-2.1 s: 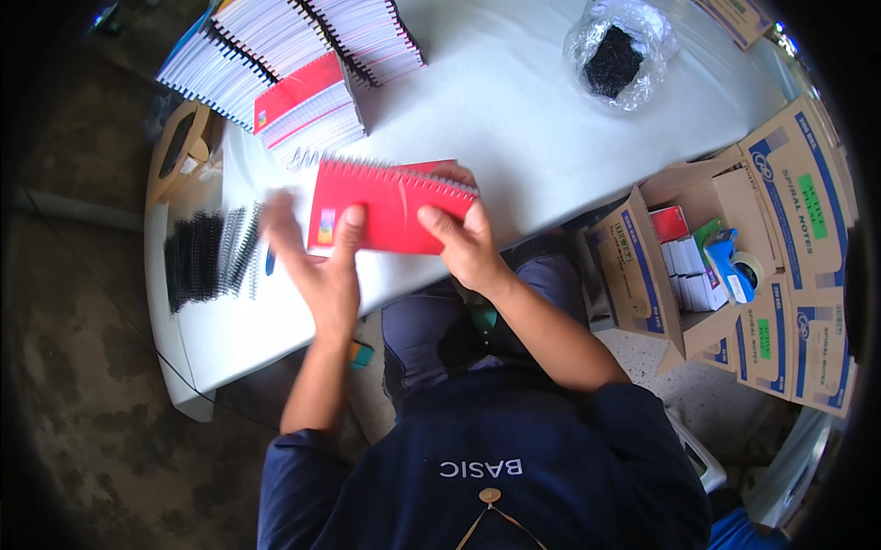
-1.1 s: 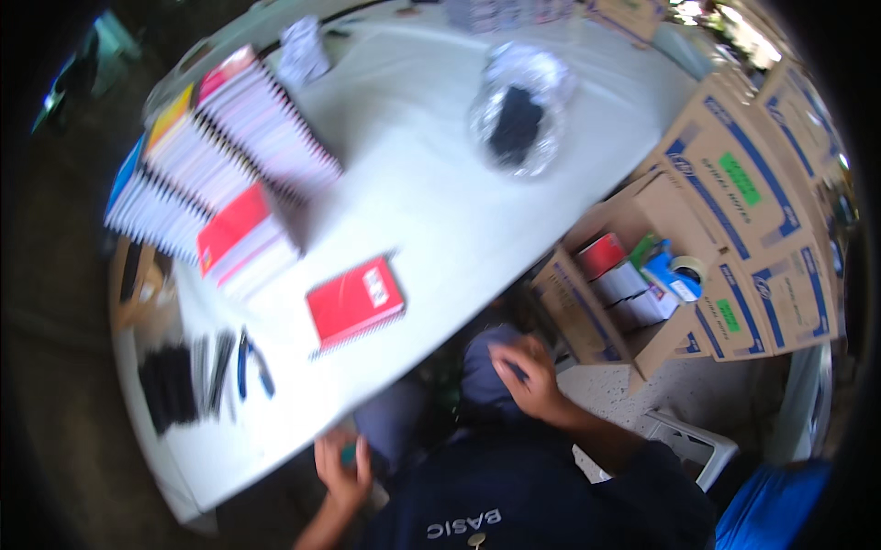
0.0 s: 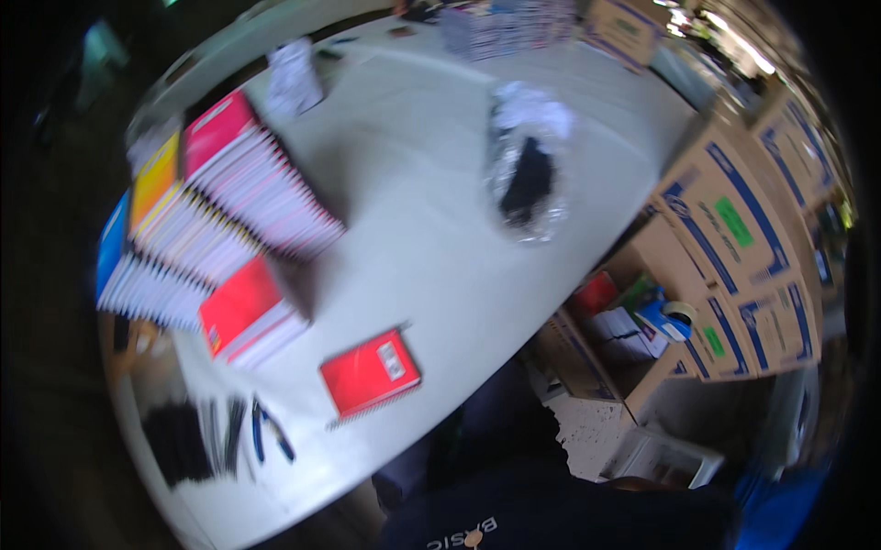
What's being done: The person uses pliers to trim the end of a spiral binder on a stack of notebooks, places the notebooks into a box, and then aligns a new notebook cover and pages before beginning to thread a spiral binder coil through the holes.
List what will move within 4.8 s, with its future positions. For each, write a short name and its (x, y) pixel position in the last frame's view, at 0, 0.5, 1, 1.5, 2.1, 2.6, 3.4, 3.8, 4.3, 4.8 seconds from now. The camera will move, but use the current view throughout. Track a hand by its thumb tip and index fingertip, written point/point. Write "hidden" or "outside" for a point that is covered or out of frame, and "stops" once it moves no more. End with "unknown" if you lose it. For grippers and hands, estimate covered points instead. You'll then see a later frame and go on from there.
red spiral notebook: (370, 371) (370, 371) (368, 365) (374, 334) (369, 346) stops
red spiral notebook: hidden hidden (374, 393) (368, 382) (360, 367) stops
red-covered notebook: (238, 301) (238, 301) (243, 298) (328, 387) (366, 416) (364, 408) (362, 414) (367, 429) (369, 469) (359, 461)
black spiral coil: hidden hidden hidden hidden hidden (264, 443) (289, 433) (295, 428) (308, 463) (320, 459)
left hand: (385, 523)/(378, 516) (244, 336)/(235, 311) (257, 329)/(250, 306) (306, 415)/(312, 391) (269, 421)/(255, 412) (258, 423)/(258, 418) (307, 429)/(301, 421) (380, 459)/(331, 430) (346, 460)/(284, 429) (413, 478)/(344, 447)
right hand: (574, 480)/(570, 482) (475, 424)/(451, 412) (371, 415)/(347, 387) (394, 329)/(356, 345) (379, 416)/(359, 409) (377, 406)/(359, 398) (375, 411)/(356, 400) (375, 430)/(356, 420) (379, 452)/(355, 454) (378, 450)/(353, 451)

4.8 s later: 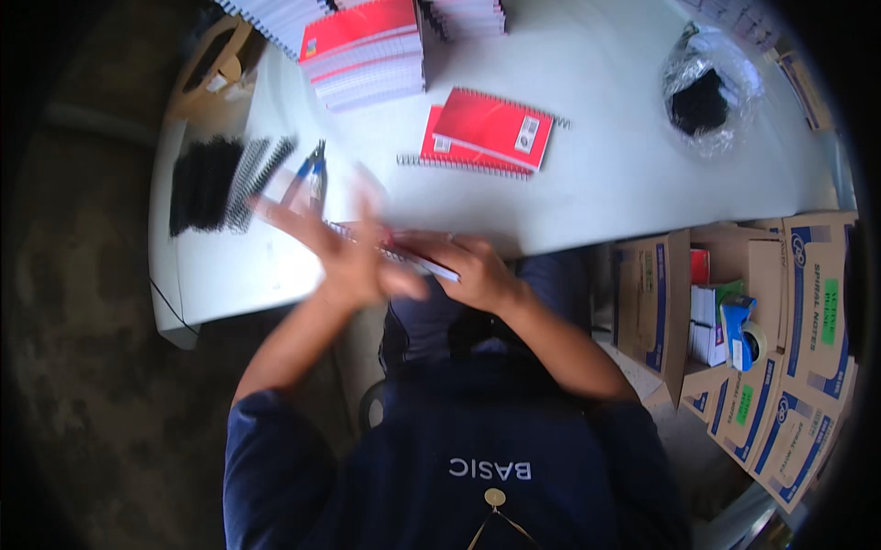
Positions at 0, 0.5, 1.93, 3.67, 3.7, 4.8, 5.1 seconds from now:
red-covered notebook: (399, 252) (385, 237) (363, 234) (481, 143) (482, 143) (500, 126) (500, 126)
red-covered notebook: (358, 26) (358, 26) (358, 26) (358, 26) (358, 26) (428, 198) (437, 206)
black spiral coil: (351, 234) (341, 218) (354, 224) (479, 173) (480, 173) (488, 153) (488, 153)
left hand: (442, 314)/(390, 227) (450, 312)/(395, 216) (442, 312)/(397, 236) (449, 183)/(426, 130) (451, 183)/(429, 131) (394, 201)/(383, 166) (380, 213)/(381, 183)
right hand: (426, 255)/(400, 234) (409, 253)/(392, 228) (394, 248)/(384, 215) (517, 184)/(539, 140) (517, 184)/(539, 140) (463, 192)/(453, 169) (449, 212)/(439, 182)

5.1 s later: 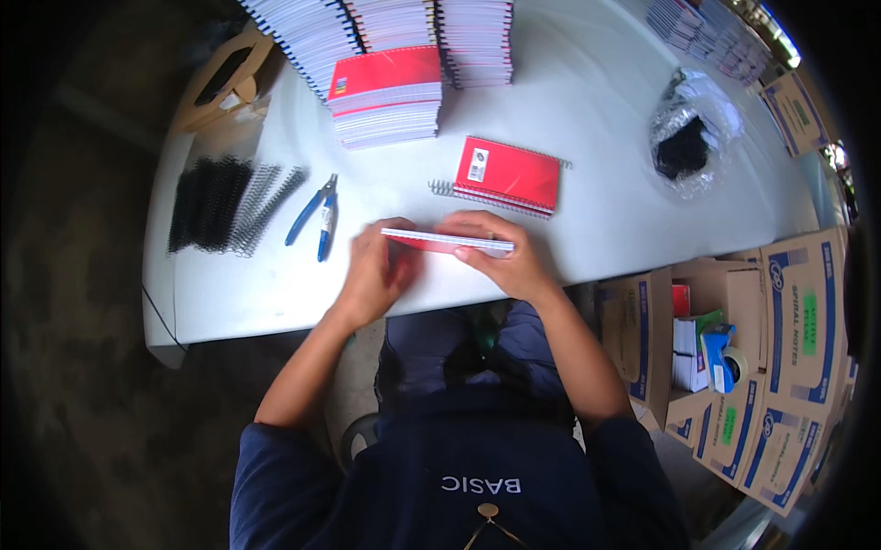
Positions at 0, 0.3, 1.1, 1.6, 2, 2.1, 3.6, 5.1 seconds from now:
red-covered notebook: (446, 243) (452, 235) (456, 228) (454, 234) (457, 237) (453, 235) (425, 298) (414, 253)
black spiral coil: hidden (266, 196) (352, 230) (338, 242) (362, 214) (357, 214) (365, 265) (407, 241)
left hand: (389, 247)/(393, 217) (282, 191)/(267, 185) (378, 203)/(371, 238) (384, 193)/(374, 223) (398, 218)/(398, 208) (396, 203)/(396, 208) (433, 329)/(376, 241) (451, 264)/(471, 250)
right hand: (458, 249)/(451, 221) (464, 242)/(450, 219) (470, 236)/(458, 213) (469, 241)/(454, 217) (470, 240)/(458, 218) (468, 239)/(456, 216) (444, 292)/(424, 274) (434, 271)/(429, 261)

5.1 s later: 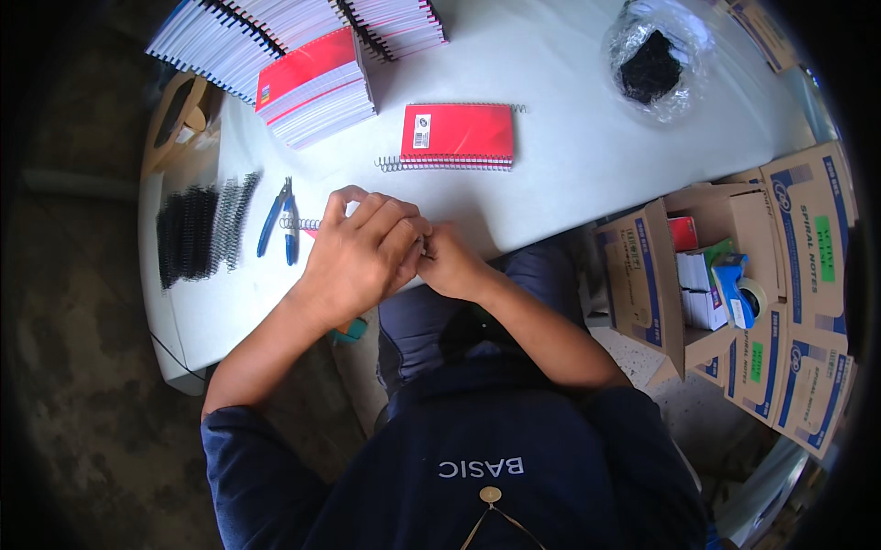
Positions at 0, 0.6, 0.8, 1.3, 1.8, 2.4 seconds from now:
red-covered notebook: (369, 239) (372, 237) (397, 218) (464, 127) (451, 128) (451, 128)
black spiral coil: (351, 231) (353, 231) (387, 196) (476, 100) (462, 99) (462, 99)
left hand: (408, 242)/(423, 224) (410, 250)/(420, 225) (397, 206)/(356, 140) (473, 167)/(444, 131) (329, 77)/(313, 53) (311, 87)/(305, 68)
right hand: (402, 252)/(395, 242) (397, 248)/(387, 237) (424, 217)/(423, 182) (507, 145)/(519, 114) (502, 156)/(538, 113) (437, 171)/(415, 155)

